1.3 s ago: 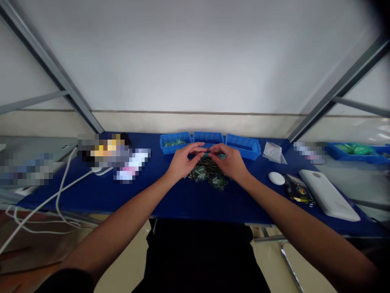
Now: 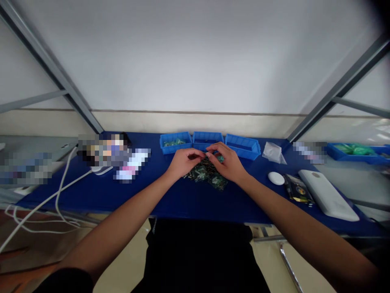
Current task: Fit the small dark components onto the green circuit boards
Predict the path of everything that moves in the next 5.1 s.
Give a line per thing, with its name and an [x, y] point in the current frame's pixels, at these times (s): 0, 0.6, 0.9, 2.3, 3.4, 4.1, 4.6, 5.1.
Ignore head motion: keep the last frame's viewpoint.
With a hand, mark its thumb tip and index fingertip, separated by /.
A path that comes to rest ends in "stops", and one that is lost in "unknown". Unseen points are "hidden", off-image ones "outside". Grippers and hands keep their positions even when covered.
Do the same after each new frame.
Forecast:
small dark component: [205, 154] [205, 156] [205, 154] [205, 154] [207, 146] hidden hidden hidden
left hand: [202, 158]/[204, 158] [205, 156]/[203, 154] [205, 155]/[202, 148] [206, 159]/[199, 156] [201, 152]/[199, 141] [200, 155]/[200, 150] [201, 160]/[203, 157] [202, 160]/[203, 155]
right hand: [209, 155]/[207, 151] [207, 159]/[206, 158] [208, 159]/[204, 149] [209, 156]/[207, 155] [212, 149]/[211, 151] [243, 129]/[247, 136] [209, 163]/[209, 159] [215, 159]/[212, 159]

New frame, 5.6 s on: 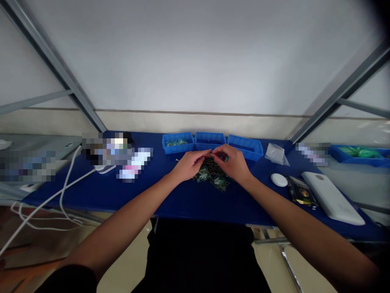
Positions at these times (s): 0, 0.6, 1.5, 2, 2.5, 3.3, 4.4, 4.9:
left hand: [204, 158]/[215, 151] [204, 155]/[208, 153] [206, 155]/[207, 149] [207, 157]/[202, 153] [207, 156]/[211, 152] [204, 157]/[204, 156] [207, 157]/[211, 153] [207, 157]/[206, 155]

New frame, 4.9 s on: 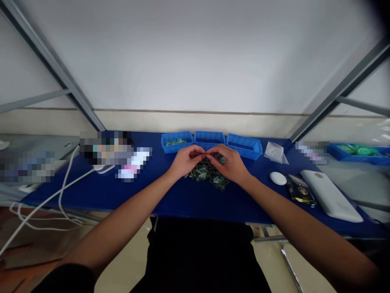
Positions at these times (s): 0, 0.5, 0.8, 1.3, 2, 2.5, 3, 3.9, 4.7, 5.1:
left hand: [205, 156]/[205, 154] [207, 157]/[202, 154] [207, 156]/[202, 149] [208, 159]/[212, 152] [207, 156]/[212, 150] [206, 156]/[204, 155] [208, 157]/[199, 154] [198, 158]/[201, 154] [206, 156]/[205, 148] [206, 156]/[204, 147]
right hand: [210, 156]/[207, 155] [211, 156]/[208, 156] [211, 156]/[207, 150] [217, 155]/[208, 144] [211, 154]/[211, 153] [212, 155]/[208, 153] [210, 158]/[212, 158] [221, 152]/[219, 151] [211, 155]/[212, 150] [209, 157]/[211, 148]

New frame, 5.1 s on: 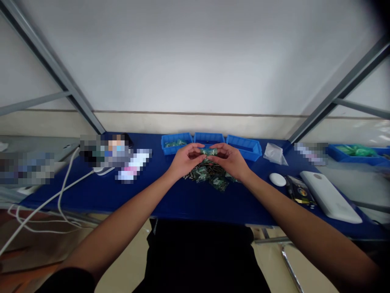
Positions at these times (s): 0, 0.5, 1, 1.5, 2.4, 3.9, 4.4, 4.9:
small green circuit board packet: [208, 152] [208, 151] [208, 152] [208, 150] [204, 153] [209, 150] [207, 146] [201, 149]
left hand: [206, 157]/[204, 149] [206, 157]/[203, 147] [206, 156]/[206, 151] [201, 154]/[206, 152] [204, 158]/[207, 157] [204, 155]/[206, 147] [200, 154]/[205, 147] [200, 154]/[201, 153]
right hand: [209, 159]/[211, 150] [209, 157]/[210, 147] [211, 156]/[213, 148] [216, 153]/[213, 151] [211, 160]/[206, 144] [214, 154]/[213, 151] [219, 147]/[214, 142] [214, 151]/[208, 148]

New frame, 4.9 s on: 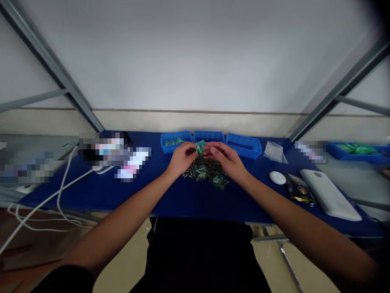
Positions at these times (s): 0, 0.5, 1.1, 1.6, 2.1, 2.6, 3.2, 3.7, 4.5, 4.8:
small green circuit board packet: [200, 147] [203, 143] [183, 136] [182, 138] stops
left hand: [200, 152]/[200, 151] [202, 150]/[202, 149] [188, 144]/[183, 139] [192, 147]/[194, 143] [197, 149]/[199, 155] [197, 149]/[199, 154] [193, 142]/[203, 151] [197, 144]/[203, 151] [199, 159]/[210, 152] [206, 156]/[211, 153]
right hand: [213, 149]/[207, 146] [215, 147]/[215, 142] [210, 152]/[210, 146] [202, 173]/[196, 159] [197, 191]/[190, 174] [210, 158]/[203, 155] [193, 191]/[181, 186] [200, 172]/[194, 172] [210, 153]/[210, 144] [210, 155]/[208, 151]

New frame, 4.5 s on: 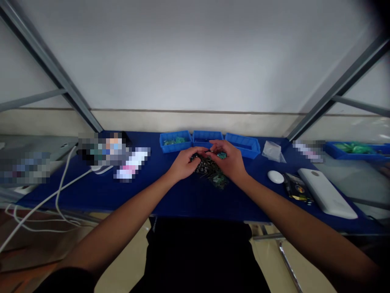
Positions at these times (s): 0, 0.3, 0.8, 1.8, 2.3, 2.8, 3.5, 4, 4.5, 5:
left hand: [198, 159]/[209, 151] [205, 156]/[210, 152] [201, 151]/[199, 148] [201, 155]/[206, 148] [203, 155]/[207, 150] [201, 153]/[204, 149] [202, 156]/[206, 156] [204, 156]/[207, 150] [205, 156]/[208, 151] [202, 156]/[208, 154]
right hand: [209, 153]/[209, 144] [209, 155]/[207, 151] [207, 157]/[201, 149] [205, 157]/[207, 152] [208, 154]/[207, 153] [206, 155]/[204, 153] [206, 157]/[207, 151] [209, 153]/[207, 151] [206, 156]/[204, 155] [205, 156]/[208, 156]

